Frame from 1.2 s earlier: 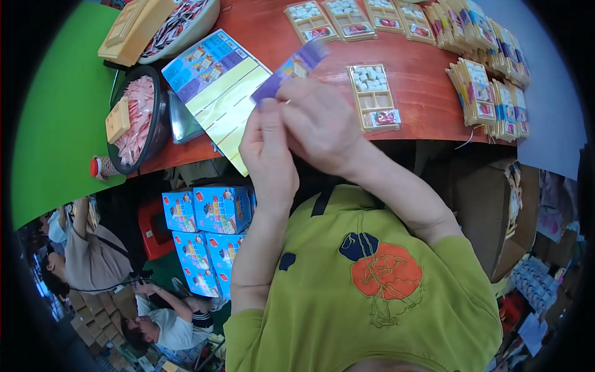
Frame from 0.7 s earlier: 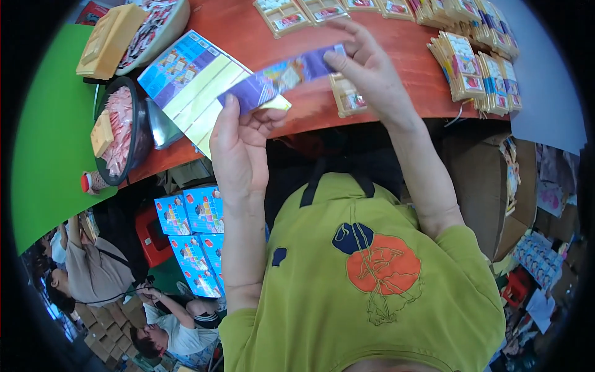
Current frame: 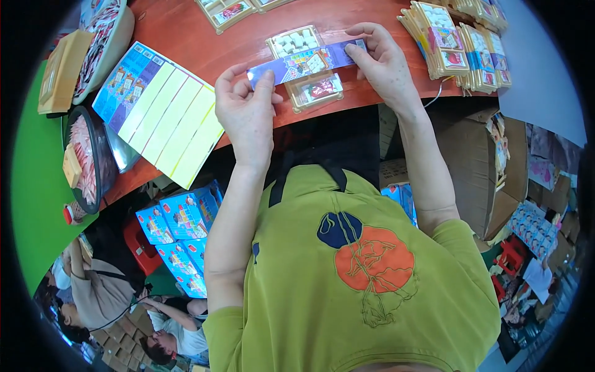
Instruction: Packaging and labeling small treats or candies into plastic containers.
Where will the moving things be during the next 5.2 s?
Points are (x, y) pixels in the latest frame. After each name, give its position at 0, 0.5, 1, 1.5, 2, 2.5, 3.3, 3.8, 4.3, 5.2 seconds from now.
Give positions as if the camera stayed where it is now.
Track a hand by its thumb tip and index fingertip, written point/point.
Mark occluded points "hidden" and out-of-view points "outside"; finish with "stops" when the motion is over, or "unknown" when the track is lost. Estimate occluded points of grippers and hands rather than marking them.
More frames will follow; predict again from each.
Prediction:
purple printed label strip: (306, 63) (364, 4) (369, 8) (356, 5) (313, 37) (305, 69) (298, 116) (299, 120) (295, 118) (336, 146)
tan plastic tray of white candies: (305, 68) (309, 63) (304, 63) (304, 63) (307, 74) (307, 74) (296, 116) (293, 127) (292, 124) (302, 152)
left hand: (270, 71)/(248, 66) (347, 92)/(295, 59) (335, 90)/(295, 63) (338, 88)/(303, 66) (247, 55)/(278, 60) (255, 75)/(260, 83) (261, 137)/(266, 141) (292, 119)/(302, 109) (277, 143)/(277, 134) (299, 165)/(303, 146)
right hand: (350, 48)/(349, 32) (426, 13)/outside (432, 28)/(436, 13) (425, 25)/(424, 7) (386, 31)/(383, 12) (349, 54)/(346, 46) (340, 99)/(313, 97) (331, 102)/(307, 105) (332, 100)/(308, 102) (347, 117)/(331, 104)

